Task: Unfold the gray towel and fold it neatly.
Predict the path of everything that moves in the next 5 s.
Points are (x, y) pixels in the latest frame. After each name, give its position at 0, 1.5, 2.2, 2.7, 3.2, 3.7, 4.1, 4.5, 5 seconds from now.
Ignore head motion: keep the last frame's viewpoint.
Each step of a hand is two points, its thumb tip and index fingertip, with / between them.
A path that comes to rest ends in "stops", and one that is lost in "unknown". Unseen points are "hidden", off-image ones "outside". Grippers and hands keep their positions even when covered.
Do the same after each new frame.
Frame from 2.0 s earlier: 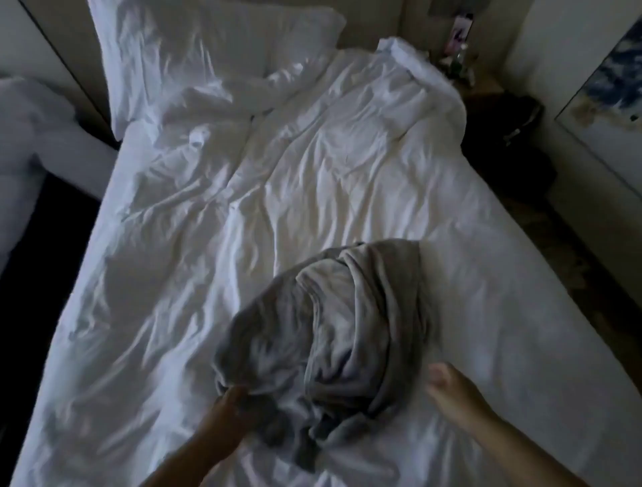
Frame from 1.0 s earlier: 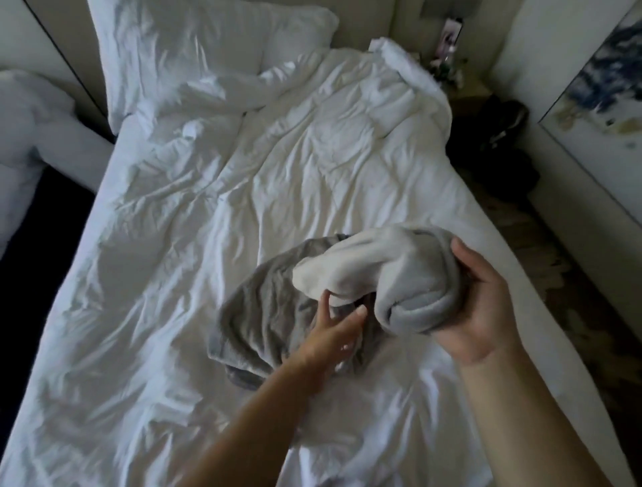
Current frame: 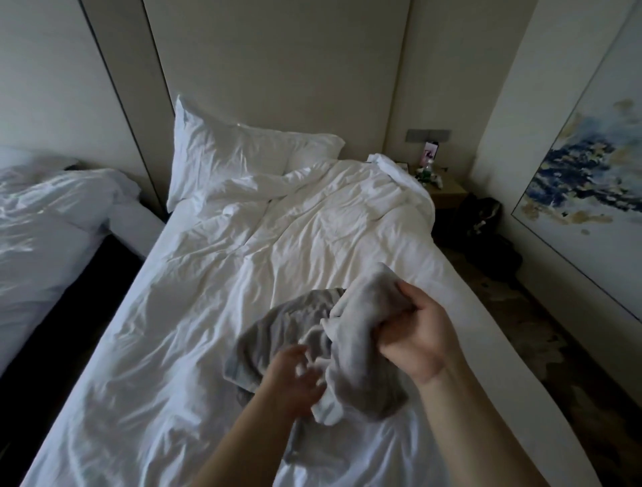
gray towel: (336, 349) (318, 369) (314, 362) (309, 343) (321, 377) (319, 360) (323, 387) (323, 384) (313, 373)
left hand: (315, 349)/(314, 352) (311, 311)/(315, 348) (302, 318)/(312, 332) (252, 287)/(249, 300) (323, 341)/(313, 345) (272, 318)/(274, 319) (262, 354)/(258, 359) (238, 377)/(236, 369) (298, 370)/(277, 341)
right hand: (393, 283)/(361, 277) (309, 340)/(305, 335) (351, 311)/(336, 312) (386, 290)/(374, 292) (359, 314)/(342, 312) (407, 319)/(397, 304) (370, 335)/(359, 343) (379, 377)/(385, 382) (327, 365)/(335, 340)

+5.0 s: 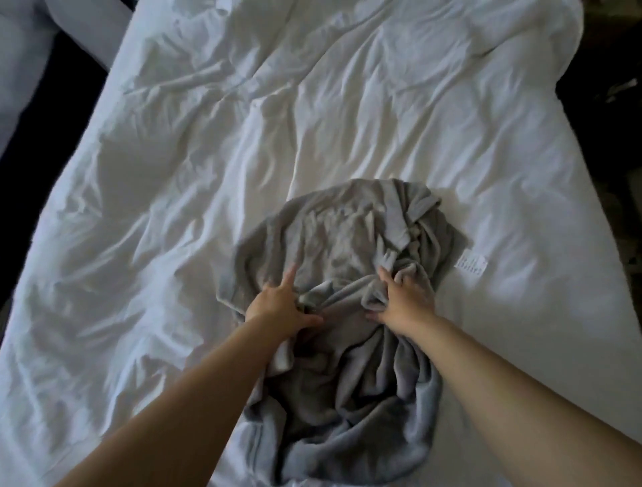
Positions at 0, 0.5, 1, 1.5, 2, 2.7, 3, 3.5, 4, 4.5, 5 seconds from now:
gray towel: (343, 326) (347, 338) (395, 183) hidden (480, 97) hidden hidden outside (446, 338) (391, 262) hidden
left hand: (321, 319)/(292, 263) (310, 342)/(303, 339) (316, 11)/outside unknown
right hand: (365, 311)/(381, 269) (348, 344)/(368, 332) (491, 8)/(506, 47) unknown

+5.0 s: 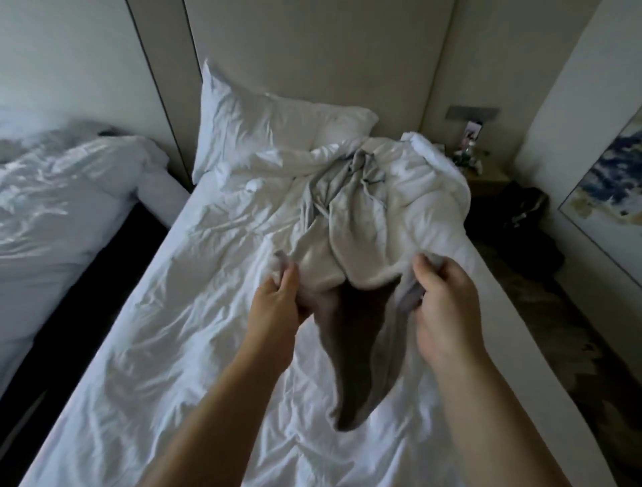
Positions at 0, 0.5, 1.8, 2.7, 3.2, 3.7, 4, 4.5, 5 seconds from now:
gray towel: (353, 276) (331, 276) (336, 261) (355, 243) (368, 247) (334, 273) (316, 290) (361, 173) (328, 337)
left hand: (295, 263)/(311, 273) (293, 328)/(295, 331) (279, 327)/(290, 326) (293, 304)/(318, 301) (324, 273)/(346, 296) (269, 260)/(290, 275) (143, 307)/(144, 311) (156, 195)/(167, 198) (201, 428)/(209, 430)
right hand: (411, 254)/(408, 263) (328, 287)/(326, 288) (368, 281)/(367, 288) (286, 293)/(284, 293) (320, 298)/(302, 277) (334, 329)/(332, 327) (433, 368)/(427, 371) (531, 190)/(534, 151) (444, 418)/(431, 412)

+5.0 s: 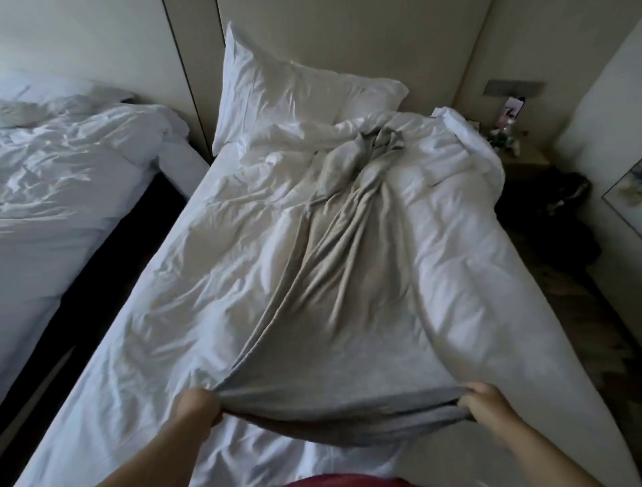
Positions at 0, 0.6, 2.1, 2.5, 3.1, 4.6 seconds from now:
gray towel: (346, 316) (351, 313) (348, 310) (350, 329) outside (322, 448)
left hand: (214, 396)/(222, 399) (256, 349)/(248, 369) (231, 378)/(231, 383) (224, 423)/(221, 430) outside outside/(152, 486)
right hand: (465, 408)/(450, 400) (444, 398)/(438, 405) (450, 402)/(444, 405) outside unknown

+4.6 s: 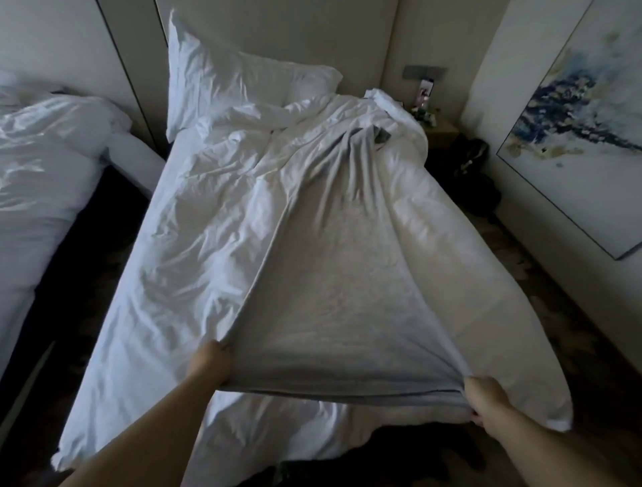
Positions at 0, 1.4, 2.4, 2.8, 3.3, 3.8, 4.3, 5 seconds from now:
gray towel: (343, 291) (341, 286) (345, 254) (373, 235) (378, 213) (385, 207) (369, 209) (371, 195)
left hand: (224, 348)/(220, 354) (271, 327)/(263, 327) (291, 276)/(299, 280) (312, 205)/(320, 215) (317, 155)/(327, 169) (314, 132)/(321, 149) (287, 173)/(287, 178) (307, 142)/(302, 151)
right hand: (469, 384)/(464, 392) (400, 353)/(405, 352) (399, 261)/(392, 264) (431, 211)/(421, 220) (446, 167)/(435, 170) (453, 152)/(443, 162) (453, 163)/(452, 179) (438, 128)/(435, 138)

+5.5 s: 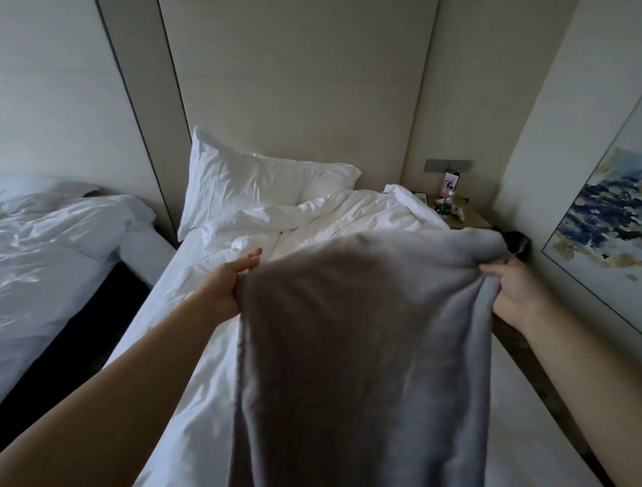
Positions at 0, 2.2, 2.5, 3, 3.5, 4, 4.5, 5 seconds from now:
gray towel: (366, 356) outside outside (377, 445) (392, 415) (403, 407) (428, 368) (417, 350)
left hand: (264, 263)/(267, 249) (358, 451)/(355, 459) (367, 457)/(363, 459) (356, 344)/(365, 343) (382, 295)/(389, 297) (392, 281)/(401, 287) (387, 225)/(400, 234) (398, 203)/(423, 239)
right hand: (476, 269)/(471, 246) (424, 479)/(423, 479) (401, 428)/(404, 432) (402, 363)/(399, 362) (430, 301)/(403, 285) (426, 308)/(429, 300) (481, 253)/(469, 246) (413, 221)/(413, 220)

